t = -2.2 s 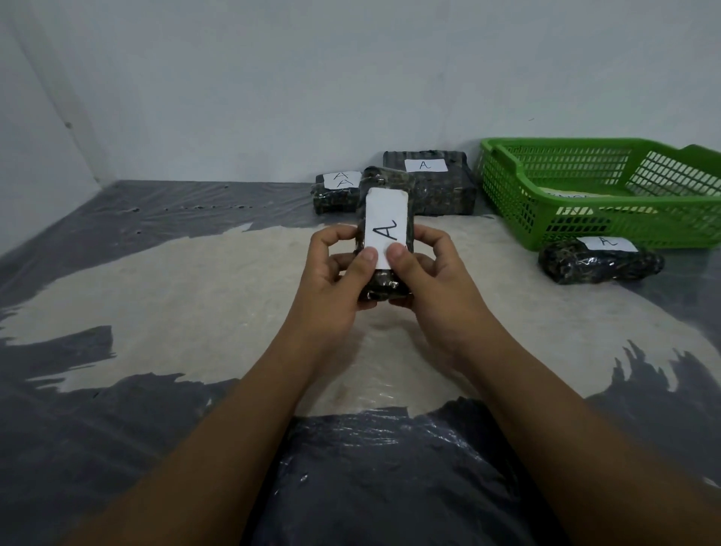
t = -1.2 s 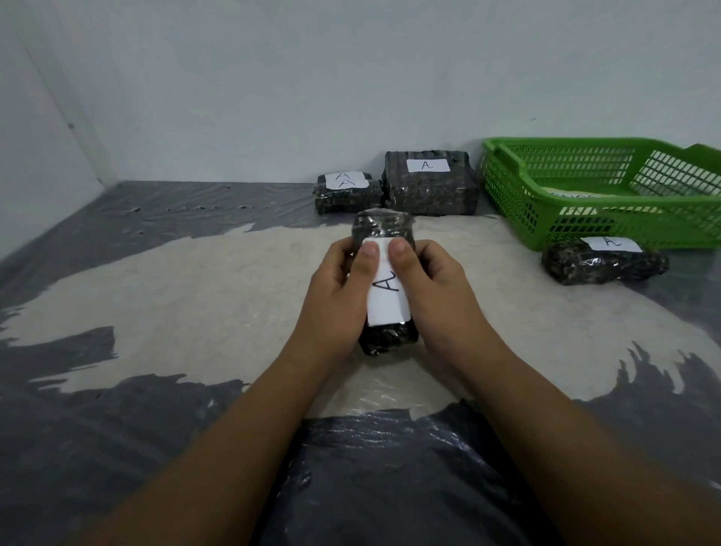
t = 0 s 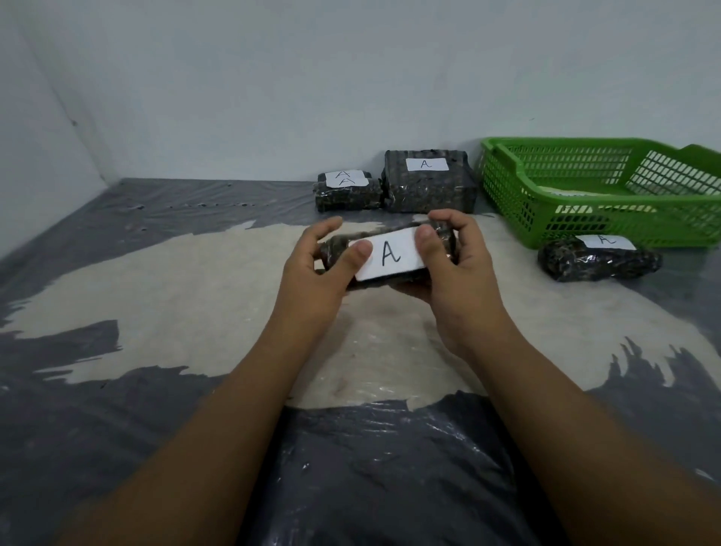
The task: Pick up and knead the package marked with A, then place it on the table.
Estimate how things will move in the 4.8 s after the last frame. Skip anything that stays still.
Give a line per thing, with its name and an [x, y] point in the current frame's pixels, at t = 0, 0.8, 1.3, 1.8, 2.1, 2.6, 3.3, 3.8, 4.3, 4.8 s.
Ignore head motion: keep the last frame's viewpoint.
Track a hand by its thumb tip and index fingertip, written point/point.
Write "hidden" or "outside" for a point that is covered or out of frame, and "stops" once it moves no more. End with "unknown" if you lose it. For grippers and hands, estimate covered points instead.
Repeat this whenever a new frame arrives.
black wrapped package labeled A: [389, 253] [379, 267] [378, 265] [381, 259] [379, 253] [383, 262] [381, 252] [398, 240] [377, 249] [382, 275]
left hand: [363, 241]/[353, 222] [364, 248]/[345, 234] [345, 235]/[350, 234] [366, 237]/[350, 212] [361, 238]/[335, 206] [354, 242]/[352, 240] [355, 250]/[335, 222] [362, 254]/[356, 254] [359, 244]/[358, 229] [370, 235]/[379, 239]
right hand: [416, 230]/[421, 217] [386, 250]/[394, 239] [383, 250]/[399, 241] [423, 225]/[410, 218] [406, 229]/[421, 210] [404, 236]/[408, 240] [397, 242]/[414, 218] [379, 253]/[409, 212] [379, 249]/[387, 224] [391, 235]/[386, 220]

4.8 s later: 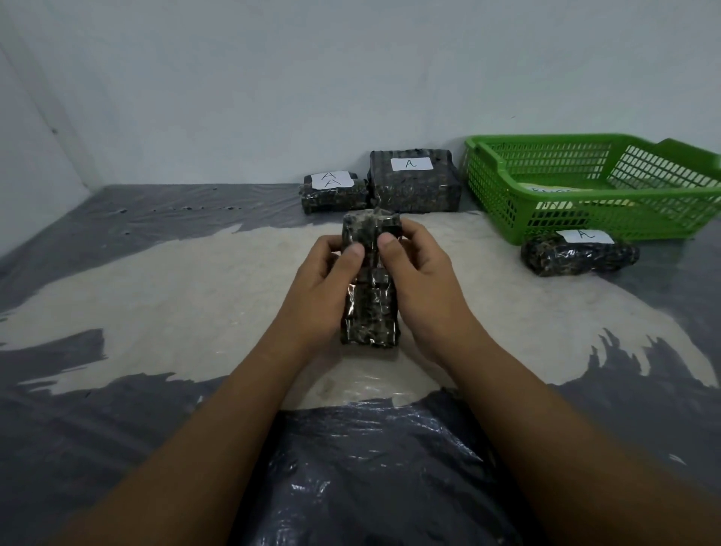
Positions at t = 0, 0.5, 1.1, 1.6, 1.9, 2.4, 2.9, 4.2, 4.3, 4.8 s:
black wrapped package labeled A: [371, 278] [386, 229] [516, 222] [648, 249] [675, 253] [683, 245] [661, 244] stops
left hand: [358, 240]/[367, 244] [388, 218]/[393, 176] [514, 209]/[491, 201] [681, 261]/[668, 243] [638, 299]/[647, 294] [642, 315]/[633, 307] [638, 314]/[635, 305] [349, 243]/[344, 229] [329, 239]/[316, 228] [334, 240]/[325, 225]
right hand: [379, 240]/[374, 224] [399, 196]/[375, 201] [544, 209]/[571, 165] [703, 226]/[673, 243] [687, 254]/[705, 230] [693, 245]/[686, 211] [675, 255]/[660, 203] [387, 255]/[386, 235] [350, 253]/[355, 235] [336, 207]/[342, 170]

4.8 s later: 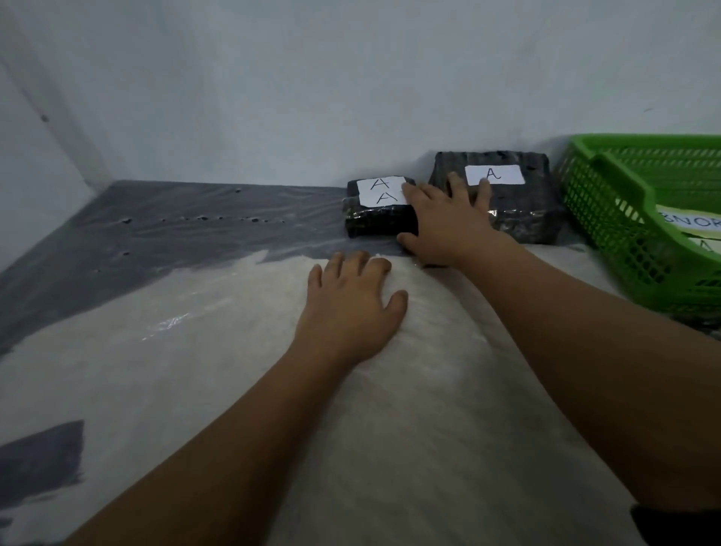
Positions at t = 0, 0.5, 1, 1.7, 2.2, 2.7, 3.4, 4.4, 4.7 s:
black wrapped package labeled A: [385, 212] [397, 209] [487, 307] [490, 356] [484, 349] [497, 369] [480, 364] [468, 361] [472, 362]
left hand: [400, 289]/[386, 259] [403, 289]/[388, 263] [405, 289]/[428, 297] [439, 360]/[428, 305] [436, 363]/[429, 312] [464, 365]/[475, 335] [474, 369]/[450, 331] [466, 364]/[424, 328] [478, 377]/[432, 321]
right hand: [400, 231]/[410, 178] [410, 234]/[431, 186] [503, 345]/[513, 285] [510, 386]/[538, 302] [500, 394]/[539, 299] [517, 376]/[551, 316] [508, 370]/[511, 320] [503, 372]/[500, 320] [512, 371]/[503, 324]

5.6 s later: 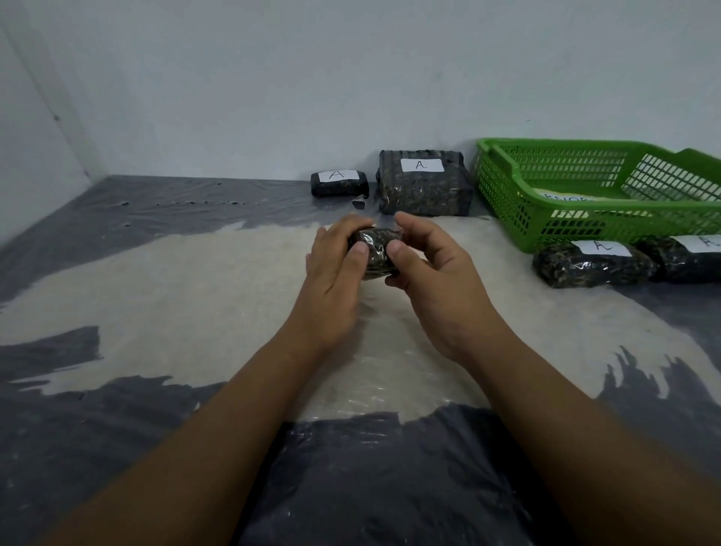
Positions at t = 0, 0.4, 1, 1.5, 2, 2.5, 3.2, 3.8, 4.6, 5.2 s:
left hand: [359, 237]/[378, 213] [364, 248]/[386, 227] [361, 241]/[378, 232] [364, 243]/[382, 234] [370, 246]/[382, 221] [358, 229]/[376, 227] [371, 251]/[372, 238] [359, 241]/[359, 234] [364, 237]/[352, 228] [376, 258]/[361, 238]
right hand: [389, 245]/[388, 220] [377, 247]/[361, 227] [375, 256]/[359, 231] [384, 253]/[363, 232] [386, 242]/[367, 223] [365, 247]/[373, 232] [387, 246]/[391, 231] [378, 253]/[396, 229] [389, 244]/[397, 221] [391, 241]/[396, 243]

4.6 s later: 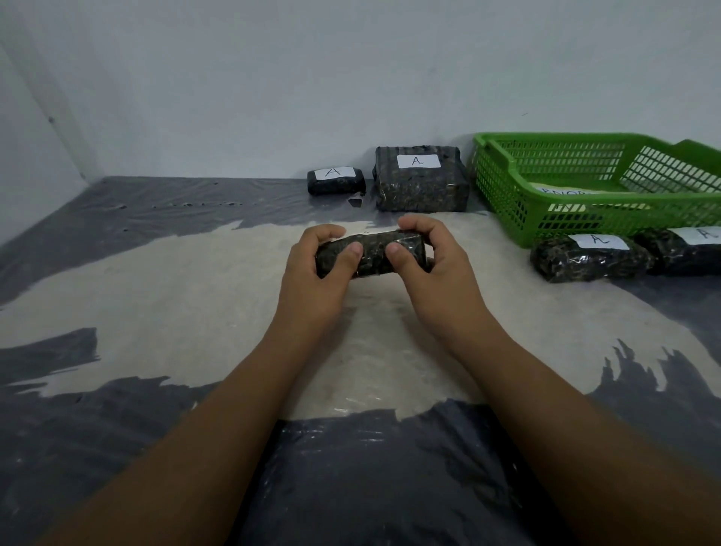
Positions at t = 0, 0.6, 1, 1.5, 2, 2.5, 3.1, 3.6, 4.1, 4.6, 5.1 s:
black wrapped package labeled A: [371, 254] [379, 262] [371, 257] [374, 252] [365, 251] [360, 247] [376, 259] [381, 293] [367, 269] [379, 235] [368, 229]
left hand: [363, 238]/[352, 229] [376, 258]/[360, 238] [371, 249]/[355, 236] [371, 241]/[380, 226] [358, 242]/[370, 227] [352, 232]/[361, 217] [342, 215]/[350, 203] [364, 242]/[374, 223] [351, 244]/[341, 201] [367, 251]/[371, 219] [357, 253]/[365, 217]
right hand: [389, 244]/[396, 221] [391, 241]/[395, 243] [387, 243]/[381, 225] [376, 248]/[382, 236] [379, 243]/[375, 231] [372, 250]/[371, 221] [363, 264]/[368, 227] [381, 244]/[371, 250] [364, 262]/[357, 233] [374, 252]/[366, 230] [368, 276]/[363, 246]

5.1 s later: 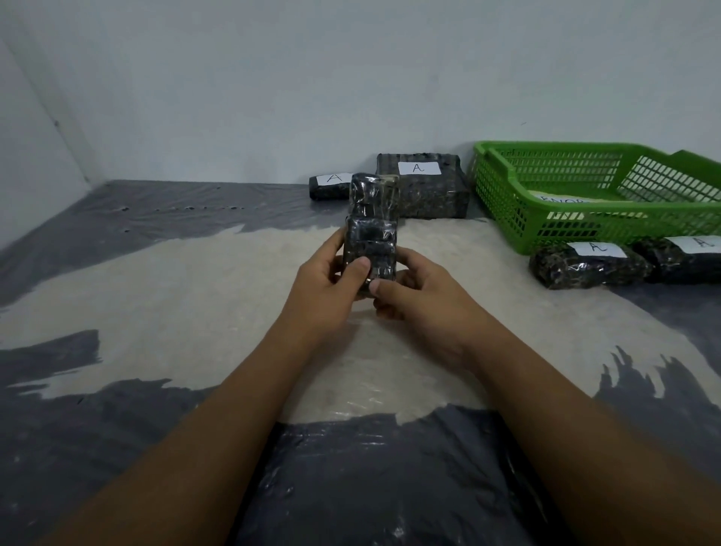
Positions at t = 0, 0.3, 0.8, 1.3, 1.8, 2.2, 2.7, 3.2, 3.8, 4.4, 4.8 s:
black wrapped package labeled A: [372, 234] [392, 234] [388, 248] [388, 264] [388, 270] [377, 269] [366, 264] [376, 255] [375, 266] [391, 296] [395, 288]
left hand: [361, 258]/[369, 223] [377, 262]/[374, 218] [371, 239]/[369, 217] [371, 244]/[394, 232] [373, 242]/[393, 249] [345, 243]/[372, 236] [352, 255]/[361, 242] [368, 271]/[361, 217] [366, 245]/[352, 218] [379, 252]/[386, 237] [399, 248]/[392, 231]
right hand: [371, 281]/[366, 251] [391, 257]/[371, 260] [383, 266]/[387, 214] [390, 248]/[377, 236] [393, 250]/[391, 248] [360, 268]/[359, 233] [347, 280]/[371, 221] [382, 266]/[386, 237] [382, 254]/[391, 244] [391, 244]/[385, 229] [406, 232]/[389, 229]

